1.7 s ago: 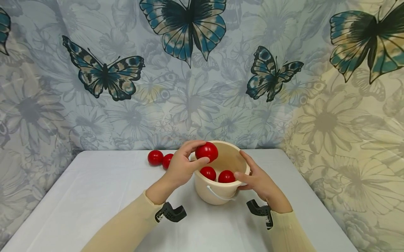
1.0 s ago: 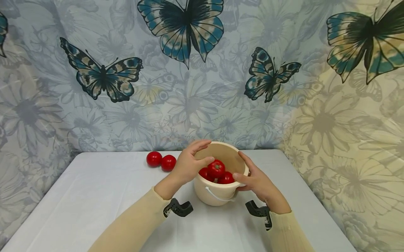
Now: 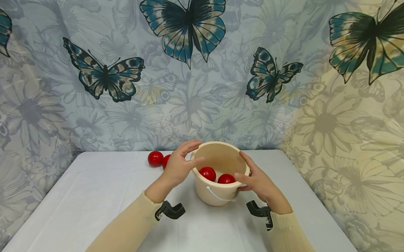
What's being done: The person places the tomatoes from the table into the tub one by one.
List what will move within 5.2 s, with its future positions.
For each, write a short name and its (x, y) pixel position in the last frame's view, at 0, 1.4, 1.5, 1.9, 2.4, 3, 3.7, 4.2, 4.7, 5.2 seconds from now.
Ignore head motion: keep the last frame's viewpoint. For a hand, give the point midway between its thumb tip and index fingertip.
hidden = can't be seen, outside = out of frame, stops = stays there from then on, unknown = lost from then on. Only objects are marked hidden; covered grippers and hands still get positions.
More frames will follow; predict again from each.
red tomato: (155, 158) (155, 158) (155, 158) (155, 158) (155, 158) (155, 158) (156, 159) (153, 159) (146, 155) (145, 152)
left hand: (208, 151) (152, 164) (149, 165) (140, 171) (144, 168) (156, 158) (162, 156) (159, 157) (150, 153) (149, 149)

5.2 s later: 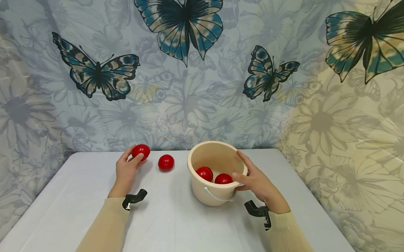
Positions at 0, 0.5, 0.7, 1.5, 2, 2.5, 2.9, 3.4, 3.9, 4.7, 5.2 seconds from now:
red tomato: (141, 153) (149, 141) (160, 143) (207, 148) (213, 149) (225, 168) hidden hidden hidden hidden hidden
left hand: (144, 149) (151, 137) (162, 138) (215, 145) (222, 147) (219, 147) (219, 147) (212, 145) (192, 155) (151, 169) (149, 172)

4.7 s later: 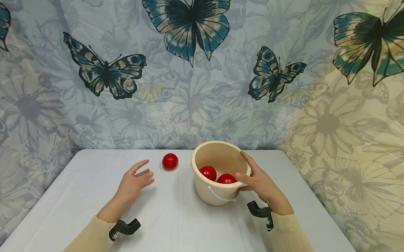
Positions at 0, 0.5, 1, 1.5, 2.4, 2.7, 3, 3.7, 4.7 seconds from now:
red tomato: (170, 162) (170, 162) (170, 162) (170, 162) (172, 162) (170, 163) (168, 162) (175, 154) (204, 150)
left hand: (155, 167) (153, 170) (160, 165) (169, 159) (178, 161) (175, 160) (171, 159) (179, 150) (210, 148)

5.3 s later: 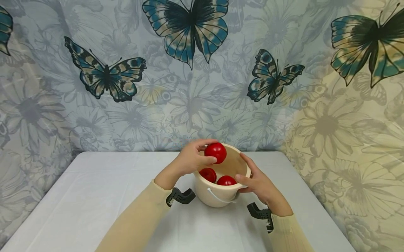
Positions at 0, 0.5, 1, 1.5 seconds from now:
red tomato: (215, 153) (218, 154) (221, 168) (221, 168)

